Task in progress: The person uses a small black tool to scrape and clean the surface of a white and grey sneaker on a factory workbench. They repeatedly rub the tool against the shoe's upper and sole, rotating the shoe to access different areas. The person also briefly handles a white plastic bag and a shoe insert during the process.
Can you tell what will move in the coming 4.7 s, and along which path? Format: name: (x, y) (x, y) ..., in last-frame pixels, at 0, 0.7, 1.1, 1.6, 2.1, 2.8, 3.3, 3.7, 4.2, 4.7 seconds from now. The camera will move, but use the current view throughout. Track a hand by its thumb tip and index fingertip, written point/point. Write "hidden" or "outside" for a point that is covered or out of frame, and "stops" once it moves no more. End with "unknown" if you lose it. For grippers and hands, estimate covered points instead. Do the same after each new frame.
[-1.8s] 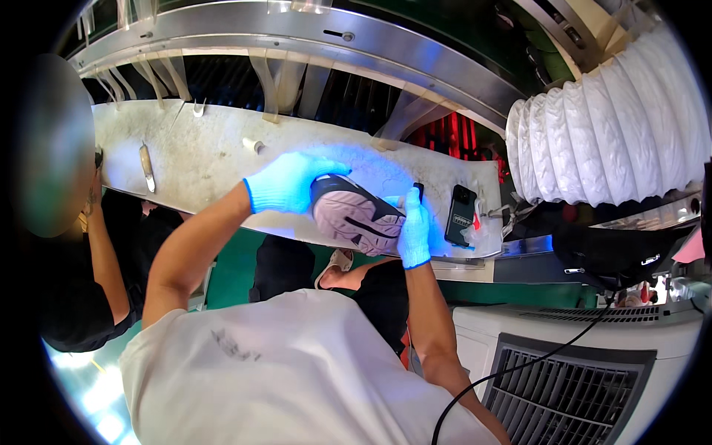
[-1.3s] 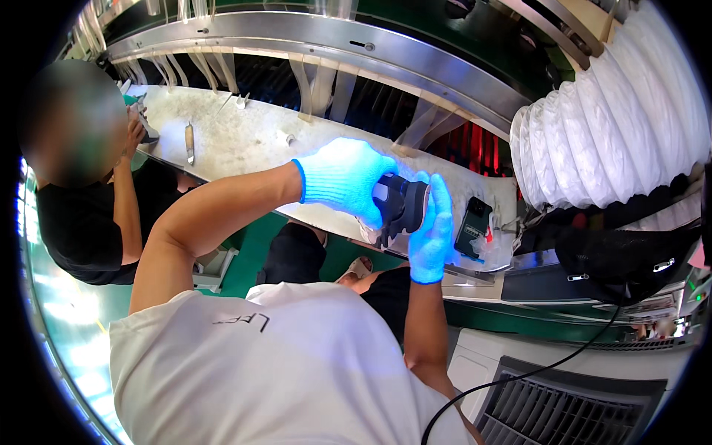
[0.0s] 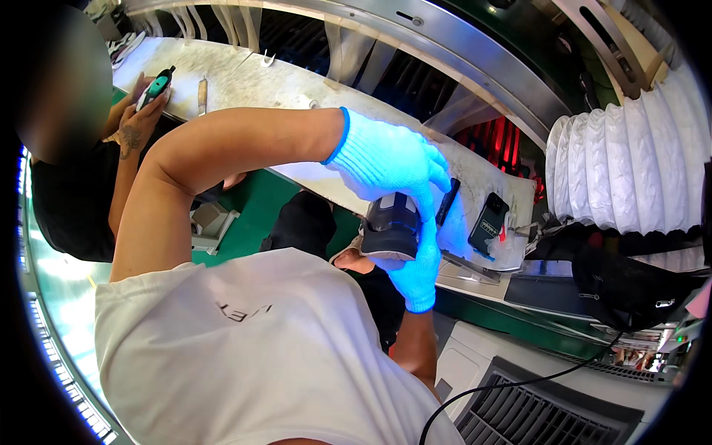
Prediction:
white, grey and black sneaker: (392, 226) (398, 231) (408, 221) (388, 222) (391, 222) (398, 192) (414, 185) (425, 181) (412, 196) (436, 214)
left hand: (386, 193)/(430, 218) (392, 203)/(445, 185) (371, 271)/(387, 203) (365, 274)/(371, 204) (365, 274)/(372, 204) (368, 193)/(387, 151) (383, 196)/(403, 156) (385, 197)/(409, 159) (376, 209)/(404, 166) (389, 212)/(412, 187)
right hand: (364, 256)/(420, 201) (418, 238)/(432, 212) (391, 239)/(421, 212) (384, 238)/(416, 211) (373, 238)/(418, 212) (408, 217)/(420, 174) (410, 226)/(452, 154) (453, 206)/(452, 160) (428, 198)/(435, 172) (447, 225)/(463, 174)

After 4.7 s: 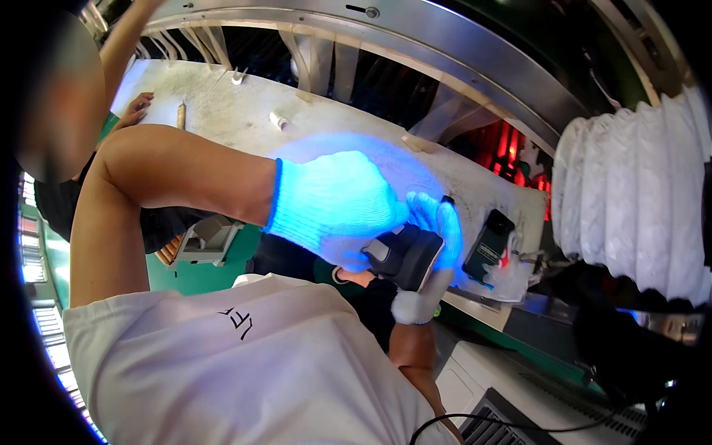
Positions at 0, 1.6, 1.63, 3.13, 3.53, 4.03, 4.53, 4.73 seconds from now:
white, grey and black sneaker: (403, 255) (380, 283) (381, 282) (301, 222) (304, 222) (312, 214) (304, 206) (302, 207)
black-handled scraper knife: (447, 202) (447, 202) (447, 202) (356, 214) (361, 211) (375, 199) (376, 197) (377, 204)
left hand: (349, 250)/(377, 220) (368, 322)/(372, 295) (368, 323)/(372, 297) (288, 277)/(291, 180) (296, 280)/(304, 174) (297, 276)/(323, 162) (292, 261)/(302, 182) (292, 258)/(298, 184)
right hand: (407, 276)/(440, 201) (414, 314)/(427, 272) (414, 316)/(425, 274) (410, 174)/(377, 184) (425, 195)/(386, 203) (430, 181)/(396, 198) (418, 183)/(382, 193) (420, 191)/(384, 199)

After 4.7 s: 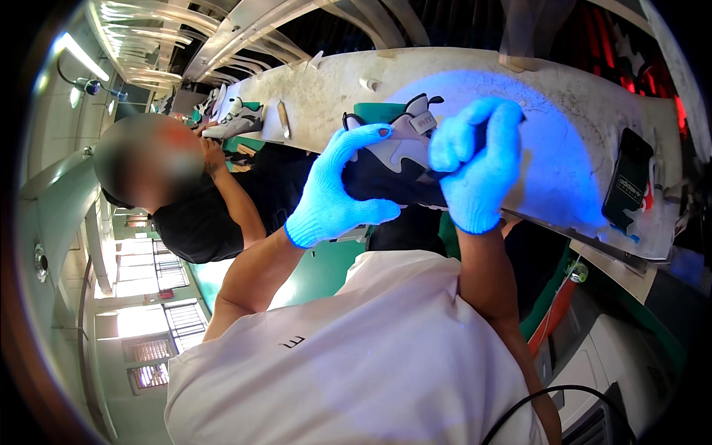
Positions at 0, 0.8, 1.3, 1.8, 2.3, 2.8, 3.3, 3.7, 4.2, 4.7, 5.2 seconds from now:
white, grey and black sneaker: (395, 156) (394, 159) (397, 157) (399, 158) (406, 152) (430, 159) (468, 154) (469, 164) stops
black-handled scraper knife: (478, 136) (462, 152) (464, 147) (453, 150) (477, 150) (535, 184) (542, 165) (521, 131) (527, 149) (587, 186) (532, 209)
left hand: (394, 214)/(386, 133) (381, 197)/(377, 127) (383, 192)/(380, 122) (393, 192)/(373, 113) (407, 188)/(374, 104) (421, 171)/(422, 102) (405, 197)/(401, 129) (438, 212)/(446, 118) (466, 213)/(485, 121) (464, 211)/(484, 136) (462, 208)/(480, 133)
right hand: (520, 108)/(478, 125) (502, 113)/(463, 121) (496, 102)/(468, 117) (476, 102)/(451, 123) (495, 108)/(477, 131) (570, 139)/(553, 152) (526, 119)/(523, 115) (492, 138)/(498, 128) (528, 100)/(521, 110) (581, 149)/(580, 135) (521, 179)/(525, 174)

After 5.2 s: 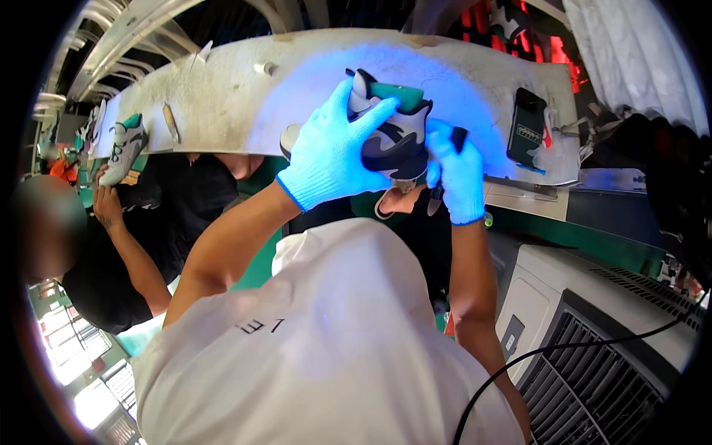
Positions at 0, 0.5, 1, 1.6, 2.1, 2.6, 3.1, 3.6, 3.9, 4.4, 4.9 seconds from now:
white, grey and black sneaker: (385, 133) (386, 142) (384, 138) (383, 148) (384, 153) (381, 145) (381, 128) (383, 128) (383, 133) (389, 127) (287, 147)
black-handled scraper knife: (447, 165) (477, 168) (447, 159) (441, 157) (437, 174) (431, 171) (408, 163) (474, 132) (456, 127) (457, 111) (363, 174)
left hand: (379, 176)/(394, 101) (380, 179)/(392, 119) (382, 182)/(393, 121) (377, 188)/(398, 128) (377, 187)/(399, 133) (376, 183)/(397, 130) (379, 176)/(393, 106) (378, 177)/(390, 100) (378, 180)/(392, 102) (378, 170)/(395, 102) (307, 179)/(255, 130)
right hand: (433, 140)/(433, 136) (516, 124)/(498, 134) (466, 106)/(458, 100) (433, 121)/(429, 128) (438, 126)/(439, 125) (441, 125)/(440, 128) (437, 91)/(431, 86) (511, 104)/(485, 111) (476, 96)/(456, 115) (438, 89)/(434, 101) (320, 210)/(333, 128)

